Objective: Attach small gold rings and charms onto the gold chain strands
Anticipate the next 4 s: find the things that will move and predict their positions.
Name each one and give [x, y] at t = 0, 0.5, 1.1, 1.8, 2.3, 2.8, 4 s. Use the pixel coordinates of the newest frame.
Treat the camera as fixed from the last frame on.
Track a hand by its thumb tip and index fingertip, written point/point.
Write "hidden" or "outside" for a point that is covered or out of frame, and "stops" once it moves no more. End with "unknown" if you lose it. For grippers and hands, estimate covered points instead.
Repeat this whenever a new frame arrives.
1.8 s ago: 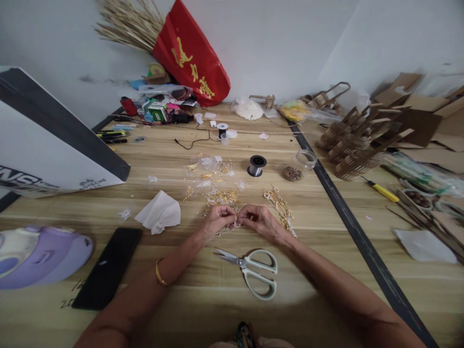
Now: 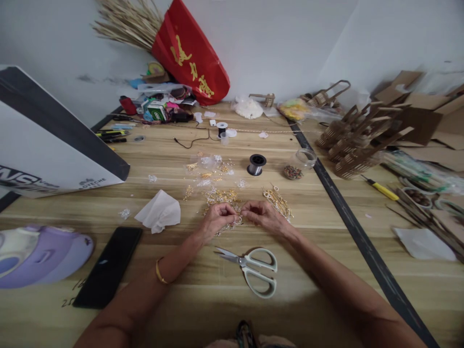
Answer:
left hand: [241, 219]/[236, 218] [239, 220]/[238, 220] [237, 218]/[240, 224] [239, 219]/[241, 224] [239, 219]/[241, 224] [239, 219]/[242, 223] [238, 210]/[234, 211]

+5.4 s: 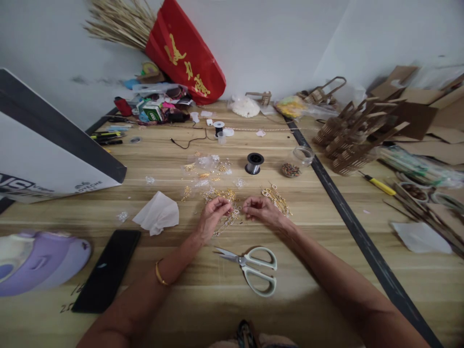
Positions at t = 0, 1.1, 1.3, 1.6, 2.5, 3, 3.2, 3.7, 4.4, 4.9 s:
left hand: [232, 206]/[230, 206] [233, 206]/[229, 207] [235, 209]/[232, 210] [239, 213]/[234, 212] [235, 214]/[232, 211] [236, 211]/[234, 212] [235, 210]/[234, 212] [235, 212]/[234, 213] [240, 219]/[237, 220] [237, 219]/[238, 221]
right hand: [242, 210]/[244, 212] [243, 216]/[240, 218] [242, 217]/[240, 219] [242, 219]/[234, 217] [239, 219]/[237, 220] [240, 222]/[235, 222] [241, 221]/[235, 221] [243, 215]/[240, 217] [241, 217]/[239, 218] [239, 219]/[239, 219]

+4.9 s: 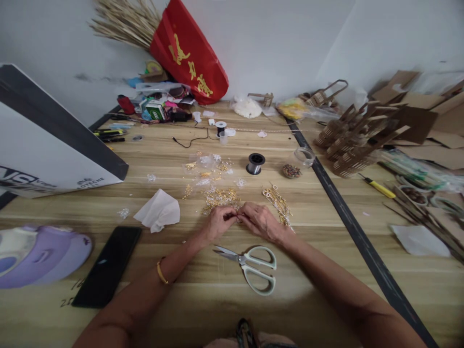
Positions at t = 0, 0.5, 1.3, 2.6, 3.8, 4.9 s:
left hand: [238, 218]/[239, 220] [237, 214]/[236, 217] [237, 216]/[238, 218] [237, 216]/[239, 218] [238, 215]/[238, 216] [236, 212]/[235, 212]
right hand: [240, 218]/[239, 218] [247, 208]/[241, 202] [238, 216]/[239, 216] [239, 213]/[242, 217] [242, 206]/[243, 212] [240, 212]/[240, 216]

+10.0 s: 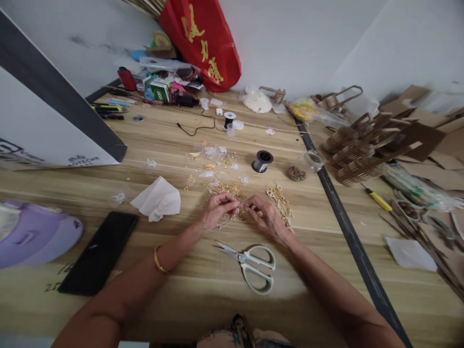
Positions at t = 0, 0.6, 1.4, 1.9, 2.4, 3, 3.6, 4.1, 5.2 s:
left hand: [240, 205]/[237, 205] [241, 210]/[241, 211] [243, 212]/[240, 211] [242, 212]/[241, 213] [243, 212]/[240, 213] [244, 212]/[241, 214] [240, 211]/[241, 213] [241, 211]/[241, 212] [240, 208]/[240, 208]

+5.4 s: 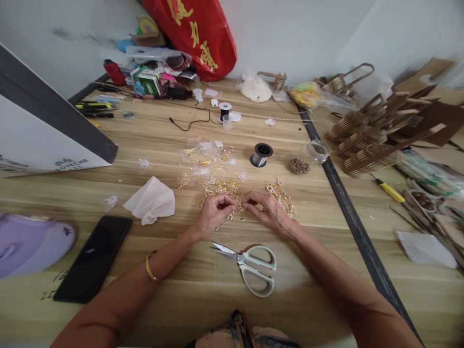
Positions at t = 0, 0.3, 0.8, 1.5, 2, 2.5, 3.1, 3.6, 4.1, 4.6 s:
left hand: [238, 208]/[236, 208] [238, 206]/[235, 206] [238, 206]/[235, 206] [238, 207]/[236, 206] [236, 207]/[238, 208] [237, 210]/[240, 212] [237, 211]/[240, 214] [238, 213]/[240, 217] [237, 211]/[238, 214] [236, 209]/[237, 212]
right hand: [245, 206]/[242, 206] [249, 205]/[241, 199] [244, 210]/[237, 208] [242, 210]/[237, 211] [240, 205]/[240, 209] [241, 205]/[241, 209] [240, 206]/[240, 211] [242, 211]/[243, 216] [243, 214]/[241, 218] [239, 213]/[237, 213]

